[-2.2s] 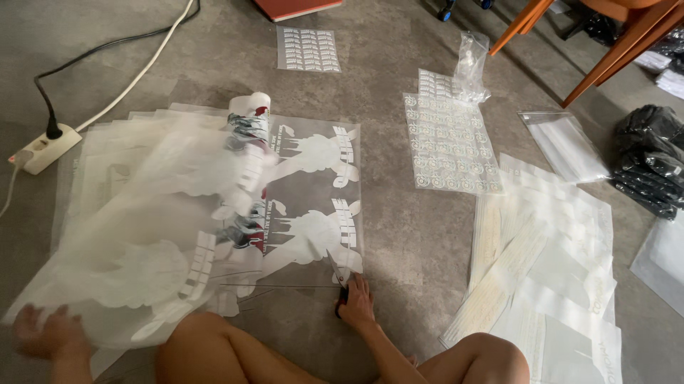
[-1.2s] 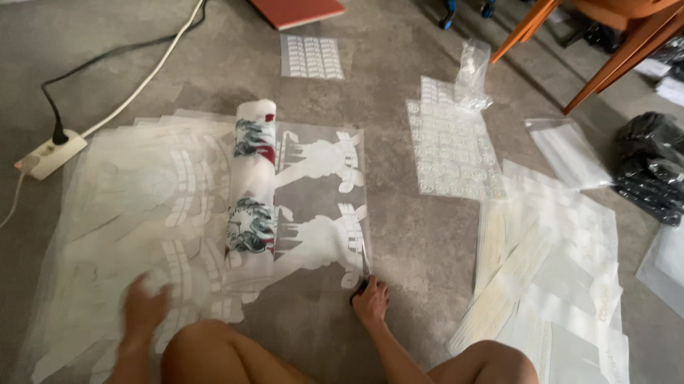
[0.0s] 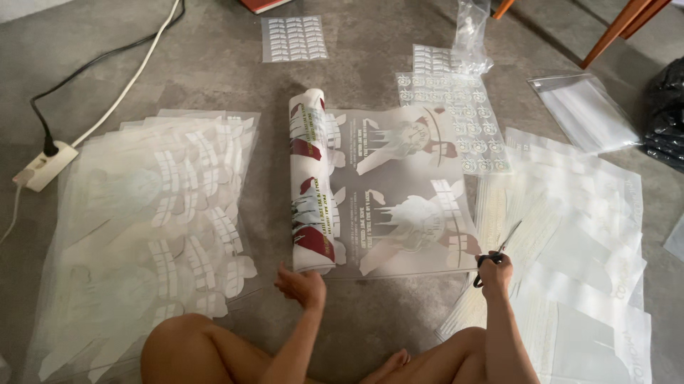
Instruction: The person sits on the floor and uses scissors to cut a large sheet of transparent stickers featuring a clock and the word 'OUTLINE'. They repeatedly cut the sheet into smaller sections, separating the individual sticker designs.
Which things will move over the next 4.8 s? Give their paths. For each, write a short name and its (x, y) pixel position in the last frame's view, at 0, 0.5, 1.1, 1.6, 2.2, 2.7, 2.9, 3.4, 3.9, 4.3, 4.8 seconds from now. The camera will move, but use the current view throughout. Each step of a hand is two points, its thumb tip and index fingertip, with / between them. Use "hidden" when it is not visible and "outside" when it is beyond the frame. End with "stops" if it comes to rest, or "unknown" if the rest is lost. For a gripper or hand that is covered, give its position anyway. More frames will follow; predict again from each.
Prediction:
black-handled scissors: (496, 254) (493, 254) (411, 283) (369, 333) (361, 315) (360, 312) (360, 312) (361, 310) (359, 286) (359, 262) (359, 237)
roll of printed transparent sticker film: (311, 181) (290, 180) (235, 177) stops
left hand: (309, 273)/(290, 261) (295, 271)/(285, 248) (279, 281)/(257, 274) (340, 263)/(342, 268) (352, 276)/(346, 286) (352, 278)/(345, 288) (352, 279)/(344, 289) (353, 279)/(353, 288) (354, 283)/(355, 286) (351, 286)/(356, 289) (355, 287)/(355, 295)
right hand: (478, 255)/(490, 252) (484, 255)/(488, 255) (402, 288)/(406, 277) (364, 332)/(366, 336) (357, 316)/(359, 321) (358, 314)/(363, 323) (361, 319)/(360, 323) (356, 308)/(360, 315) (354, 285)/(359, 294) (354, 260)/(357, 268) (353, 234)/(357, 241)

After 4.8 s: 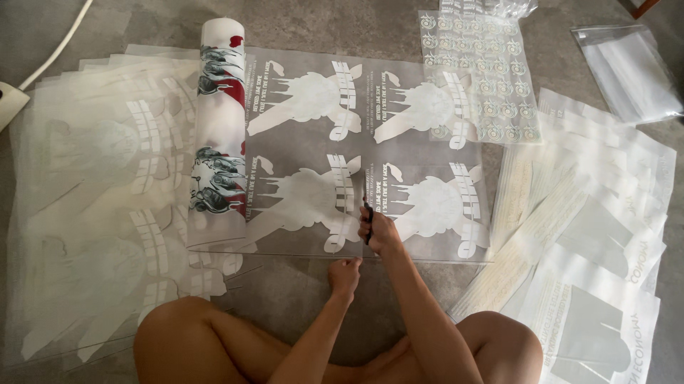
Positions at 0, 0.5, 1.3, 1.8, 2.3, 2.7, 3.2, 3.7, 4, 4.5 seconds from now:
black-handled scissors: (368, 210) (370, 199) (367, 200) (366, 194) (366, 197) (366, 196) (366, 188) (367, 171) (366, 158) (369, 134)
left hand: (359, 261)/(359, 270) (355, 224)/(341, 214) (364, 237)/(337, 208) (363, 238)/(338, 209) (361, 236)/(337, 209) stops
right hand: (361, 206)/(366, 214) (366, 200)/(367, 206) (365, 204)/(365, 197) (363, 198)/(365, 194) (364, 201)/(365, 197) (364, 201)/(364, 196) (366, 193)/(363, 187) (368, 176)/(365, 172) (369, 166)/(366, 163) (370, 144)/(368, 139)

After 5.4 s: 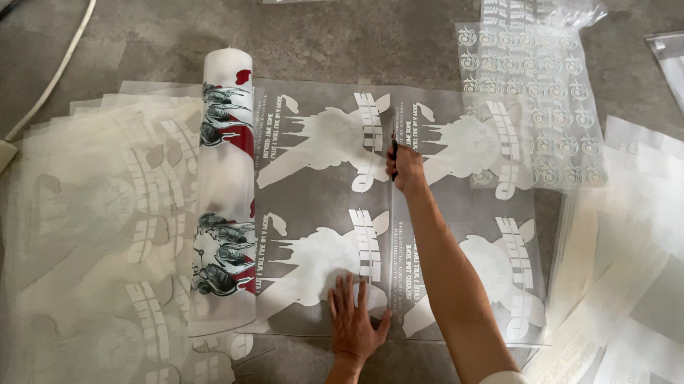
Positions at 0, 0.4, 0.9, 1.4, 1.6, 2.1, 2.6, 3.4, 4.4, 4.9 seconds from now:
black-handled scissors: (393, 145) (392, 119) (412, 154) (576, 339) (547, 347) (511, 324) (533, 353) (466, 380) outside (433, 347)
cut transparent sheet with two designs: hidden (466, 218) (466, 218) (466, 218) (465, 220) (467, 223) (479, 248) (341, 292) (42, 337) (61, 313)
left hand: (390, 312)/(364, 281) (389, 312)/(362, 279) (391, 312)/(364, 280) (396, 321)/(383, 296) (438, 342)/(405, 317) (434, 333)/(405, 318) (426, 323)/(405, 286) (244, 301)/(209, 255) outside outside
right hand: (395, 152)/(392, 148) (390, 128)/(390, 126) (414, 171)/(415, 161) (585, 346)/(558, 331) (548, 350)/(535, 341) (520, 326)/(494, 313) (528, 347)/(525, 333) outside/(467, 372) outside/(447, 383) (425, 362)/(437, 346)

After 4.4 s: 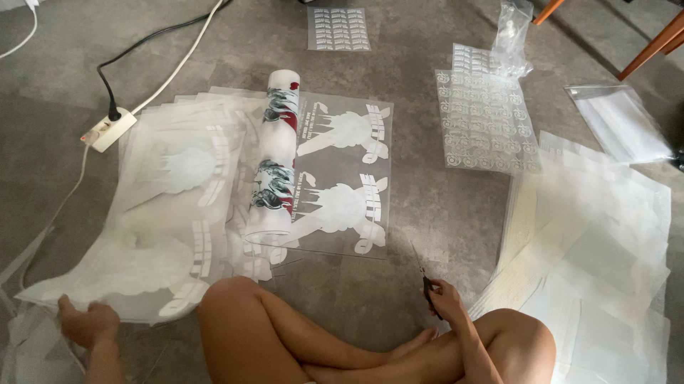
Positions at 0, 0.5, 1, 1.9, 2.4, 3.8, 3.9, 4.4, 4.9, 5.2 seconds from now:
black-handled scissors: (426, 283) (417, 262) (386, 243) (394, 230) (457, 218) (476, 244) (457, 255) (393, 299) (387, 296) (385, 290)
roll of printed transparent sticker film: (276, 157) (276, 157) (279, 150) (274, 151) (307, 154) (275, 148) (274, 151) (278, 158) (272, 155) (267, 156)
left hand: (90, 304)/(63, 295) (159, 291)/(119, 279) (298, 223)/(276, 201) (279, 220)/(266, 199) (306, 214)/(291, 195) (275, 224)/(247, 212) (289, 219)/(265, 206) (356, 236)/(365, 245) (365, 235)/(356, 253) (366, 232)/(362, 247)
right hand: (423, 286)/(426, 283) (411, 273)/(420, 263) (378, 260)/(393, 241) (388, 242)/(397, 237) (447, 229)/(460, 222) (480, 245)/(465, 243) (459, 257)/(447, 252) (394, 296)/(390, 302) (386, 287)/(380, 300) (385, 287)/(378, 296)

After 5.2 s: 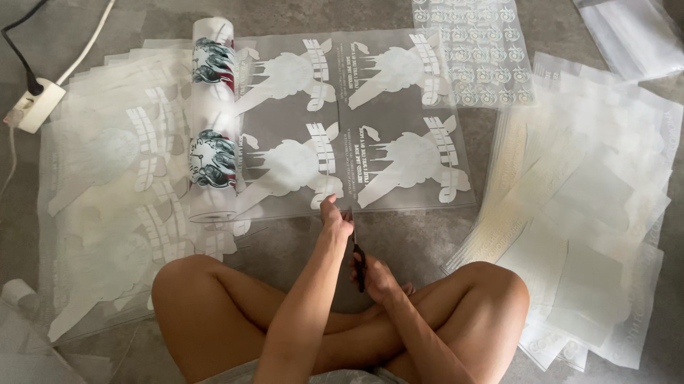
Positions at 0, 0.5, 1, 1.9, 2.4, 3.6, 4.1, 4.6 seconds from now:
black-handled scissors: (358, 254) (355, 251) (353, 251) (353, 248) (352, 238) (349, 192) (348, 196) (345, 184)
roll of printed transparent sticker film: (213, 119) (211, 119) (207, 121) (188, 123) (178, 122) (173, 128) stops
left hand: (336, 193)/(337, 209) (345, 213)/(341, 219) (346, 216)/(346, 223) (347, 217)/(345, 222) (348, 218)/(345, 222) (346, 227)/(347, 230) (320, 191)/(311, 186) (330, 197)/(309, 181)
right hand: (358, 250)/(352, 260) (351, 249)/(351, 258) (350, 250)/(350, 260) (350, 246)/(354, 254) (349, 238)/(353, 247) (345, 190)/(348, 198) (348, 194)/(348, 187) (342, 187)/(345, 180)

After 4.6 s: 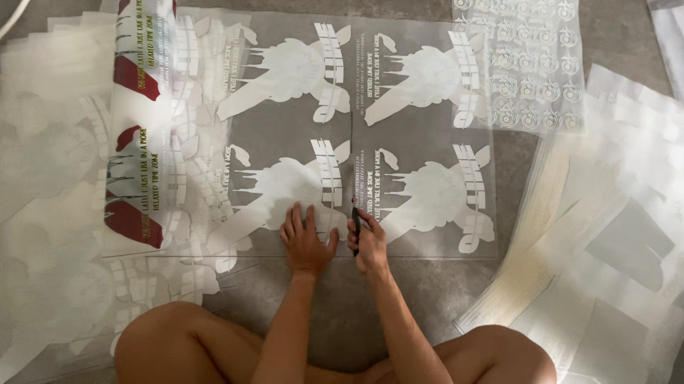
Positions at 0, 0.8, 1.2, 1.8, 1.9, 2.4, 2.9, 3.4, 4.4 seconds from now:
black-handled scissors: (355, 217) (356, 176) (357, 159) (356, 135) (356, 129) (354, 100) (354, 70) (357, 41) (471, 224)
left hand: (335, 231)/(311, 208) (333, 230)/(312, 206) (334, 230)/(312, 206) (333, 229)/(310, 205) (333, 229)/(311, 204) (334, 228)/(310, 203) (335, 227)/(310, 203) (336, 229)/(311, 204) (363, 248)/(358, 228)
right hand: (350, 220)/(354, 210) (355, 180)/(356, 170) (354, 162)/(357, 153) (353, 138)/(355, 132) (353, 133)/(354, 127) (356, 105)/(353, 95) (360, 80)/(354, 69) (359, 49)/(355, 40) (457, 227)/(477, 223)

